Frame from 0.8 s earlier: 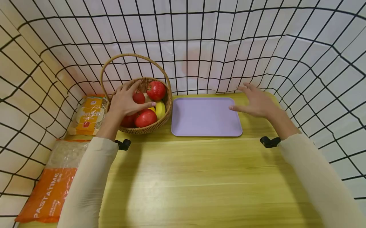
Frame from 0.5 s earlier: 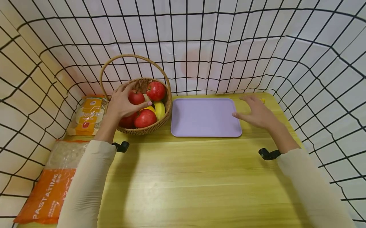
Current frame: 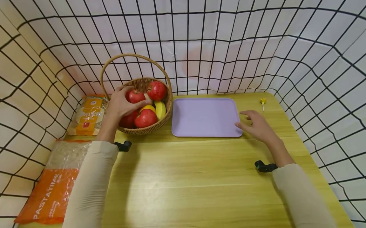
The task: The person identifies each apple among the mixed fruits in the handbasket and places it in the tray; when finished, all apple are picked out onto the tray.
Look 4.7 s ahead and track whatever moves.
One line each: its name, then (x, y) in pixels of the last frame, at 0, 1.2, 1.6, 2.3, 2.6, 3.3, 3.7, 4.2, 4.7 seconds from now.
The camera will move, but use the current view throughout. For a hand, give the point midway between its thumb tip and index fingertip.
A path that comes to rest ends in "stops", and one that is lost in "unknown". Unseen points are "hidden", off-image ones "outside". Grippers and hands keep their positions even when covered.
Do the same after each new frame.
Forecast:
red apple: (136, 98) (136, 97) (135, 98) (142, 98) (152, 98) (190, 101) (196, 104) (192, 103) (192, 103)
left hand: (143, 94) (142, 94) (141, 95) (148, 95) (158, 94) (194, 98) (199, 101) (194, 101) (194, 101)
right hand: (240, 118) (240, 124) stops

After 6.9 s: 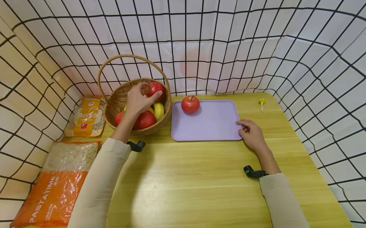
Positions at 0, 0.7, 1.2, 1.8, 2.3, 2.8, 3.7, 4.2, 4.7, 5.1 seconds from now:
red apple: (156, 91) (156, 91) (155, 91) (154, 92) (151, 89) (150, 92) (187, 101) (204, 104) (212, 105) (214, 105)
left hand: (157, 88) (156, 88) (157, 88) (157, 90) (157, 87) (154, 90) (190, 100) (208, 102) (214, 102) (217, 102)

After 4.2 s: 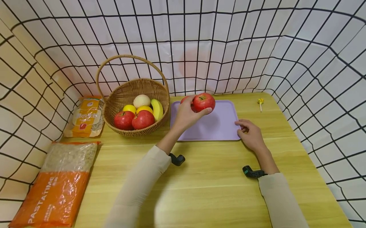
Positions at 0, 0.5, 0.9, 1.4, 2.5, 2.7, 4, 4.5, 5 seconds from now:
red apple: (204, 104) (211, 105) stops
left hand: (207, 102) (213, 102) (216, 102) (216, 104) (173, 110) (159, 111) (130, 113) (131, 115) (134, 120)

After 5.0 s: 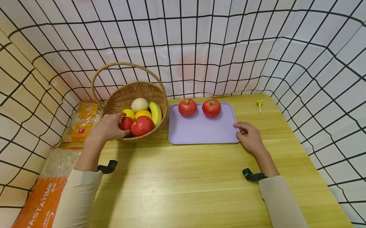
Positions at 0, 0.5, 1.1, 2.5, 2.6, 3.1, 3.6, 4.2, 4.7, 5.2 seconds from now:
red apple: (125, 124) (123, 119) (119, 115) (162, 109) (167, 110) (187, 116) (190, 122) (190, 124) stops
left hand: (132, 124) (130, 119) (126, 112) (168, 106) (174, 106) (191, 115) (193, 120) (193, 122) (193, 123) (182, 121)

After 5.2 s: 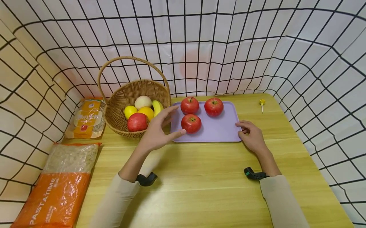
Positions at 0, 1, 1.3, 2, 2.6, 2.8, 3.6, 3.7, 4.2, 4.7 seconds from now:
red apple: (138, 123) (138, 123) (138, 123) (139, 123) (139, 124) (140, 123) (142, 119) (141, 118) (143, 115) (163, 109)
left hand: (185, 119) (147, 115) (145, 115) (147, 117) (147, 120) (148, 120) (148, 116) (147, 115) (151, 111) (170, 106)

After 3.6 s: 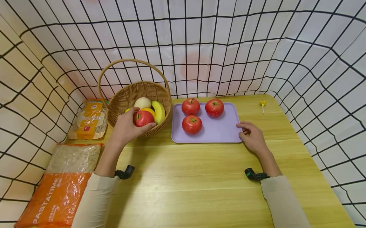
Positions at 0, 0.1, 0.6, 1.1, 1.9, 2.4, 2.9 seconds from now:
red apple: (144, 119) (143, 118) (145, 115) (164, 109) (202, 117) (219, 122) (220, 124)
left hand: (150, 117) (149, 116) (152, 112) (171, 106) (208, 114) (222, 118) (222, 120)

